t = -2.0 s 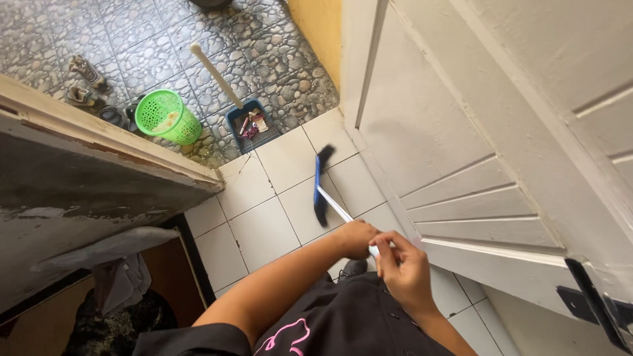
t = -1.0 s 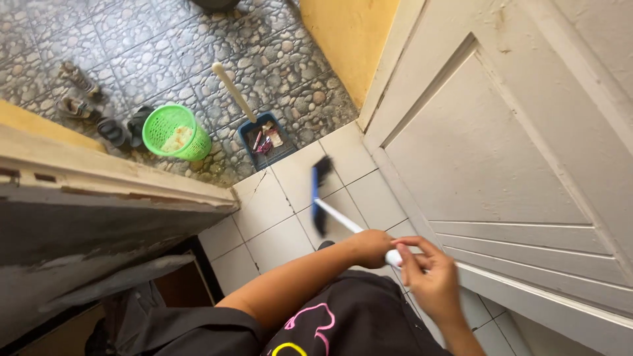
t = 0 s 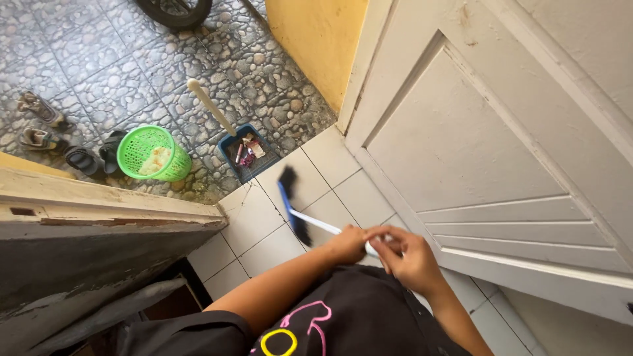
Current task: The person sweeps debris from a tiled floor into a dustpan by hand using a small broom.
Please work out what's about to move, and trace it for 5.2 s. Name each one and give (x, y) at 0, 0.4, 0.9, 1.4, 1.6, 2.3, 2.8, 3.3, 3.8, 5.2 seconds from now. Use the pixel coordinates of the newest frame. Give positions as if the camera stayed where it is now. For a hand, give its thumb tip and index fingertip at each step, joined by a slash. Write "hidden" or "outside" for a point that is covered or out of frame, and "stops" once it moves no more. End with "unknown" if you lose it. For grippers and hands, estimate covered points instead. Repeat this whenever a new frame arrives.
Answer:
blue broom with pale handle and black bristles: (318, 223) (325, 210) (328, 224) outside outside (356, 309) outside (356, 355) outside outside
left hand: (363, 250)/(378, 245) (396, 252)/(413, 236) (396, 252)/(403, 235) (350, 310)/(340, 302) (343, 331)/(342, 321) (400, 266)/(395, 253) (377, 318)/(370, 302) (394, 291)/(390, 288) outside outside
right hand: (373, 245)/(366, 242) (427, 247)/(421, 243) (428, 235)/(422, 233) (346, 286)/(340, 283) (351, 340)/(354, 339) (463, 300)/(443, 290) (402, 334)/(403, 338) outside/(438, 355) outside outside

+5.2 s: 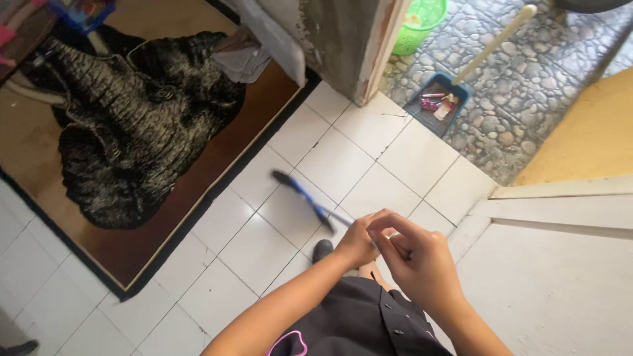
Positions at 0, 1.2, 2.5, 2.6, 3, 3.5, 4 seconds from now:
blue broom with pale handle and black bristles: (333, 215) (469, 157) (434, 161) (418, 179) (274, 255) (348, 185) (282, 233)
left hand: (388, 233)/(394, 223) (495, 202)/(499, 188) (451, 220)/(452, 213) (449, 229)/(448, 226) (315, 256)/(321, 249) (387, 209)/(390, 198) (331, 242)/(338, 233)
right hand: (375, 235)/(378, 235) (499, 208)/(499, 199) (480, 230)/(478, 221) (508, 245)/(504, 233) (338, 234)/(336, 231) (380, 213)/(379, 202) (349, 218)/(345, 214)

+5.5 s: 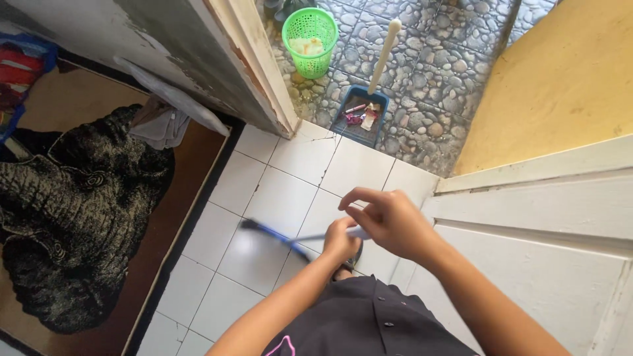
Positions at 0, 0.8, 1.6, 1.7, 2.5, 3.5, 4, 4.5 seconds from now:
blue broom with pale handle and black bristles: (313, 237) (340, 239) (395, 164) (400, 165) (261, 267) outside outside outside
left hand: (356, 235)/(357, 221) (393, 236)/(393, 223) (422, 191)/(424, 186) (438, 211)/(440, 200) (325, 252)/(324, 250) outside/(272, 352) outside outside
right hand: (351, 217)/(345, 213) (399, 208)/(392, 202) (401, 237)/(396, 226) (440, 248)/(435, 232) (248, 309)/(240, 304) outside outside outside

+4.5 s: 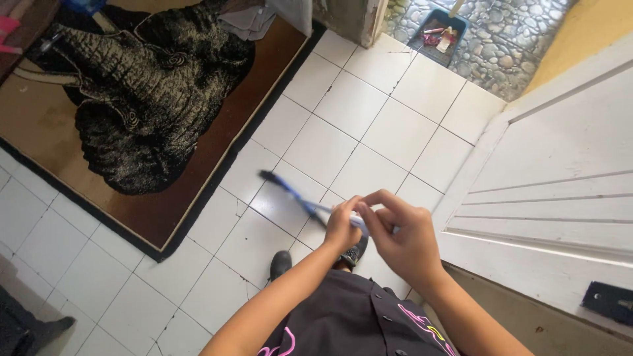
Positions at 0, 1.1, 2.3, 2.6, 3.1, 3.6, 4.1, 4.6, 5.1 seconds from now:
blue broom with pale handle and black bristles: (316, 206) (190, 302) (163, 337) outside (157, 325) (142, 321) (209, 282) (202, 297) (241, 308)
left hand: (360, 217)/(365, 205) (265, 303)/(271, 296) (244, 337)/(254, 332) (210, 349)/(217, 334) (232, 336)/(241, 327) (213, 312)/(221, 312) (276, 299)/(280, 296) (263, 301)/(276, 295) (315, 333)/(320, 328)
right hand: (362, 208)/(365, 211) outside/(168, 353) outside outside outside outside outside (255, 349)/(253, 349) outside

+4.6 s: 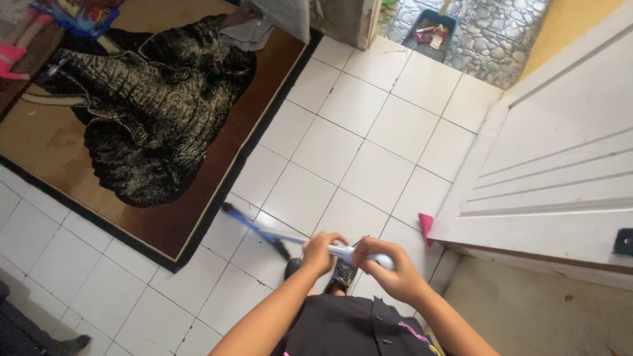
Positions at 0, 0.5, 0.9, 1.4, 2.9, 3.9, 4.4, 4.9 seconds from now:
blue broom with pale handle and black bristles: (287, 237) (351, 221) (270, 309) (260, 317) outside outside outside outside
left hand: (332, 251)/(345, 244) (411, 252)/(414, 249) (320, 304)/(335, 298) (323, 318)/(326, 317) outside outside outside outside
right hand: (365, 262)/(361, 263) (444, 302)/(429, 295) (349, 320)/(340, 317) outside outside outside outside outside

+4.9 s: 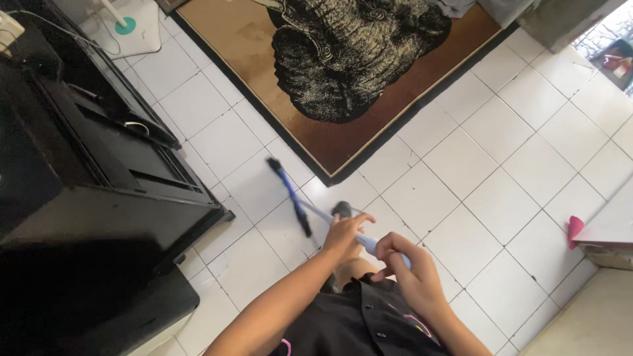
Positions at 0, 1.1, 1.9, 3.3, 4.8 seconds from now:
blue broom with pale handle and black bristles: (316, 212) (258, 123) (257, 67) (287, 100) (323, 198)
left hand: (361, 235)/(370, 226) (306, 164)/(300, 165) (280, 127)/(288, 124) (338, 162)/(345, 157) (348, 228)/(359, 223)
right hand: (391, 254)/(382, 261) (306, 168)/(309, 155) (285, 104)/(286, 101) (349, 130)/(349, 123) (384, 261)/(383, 252)

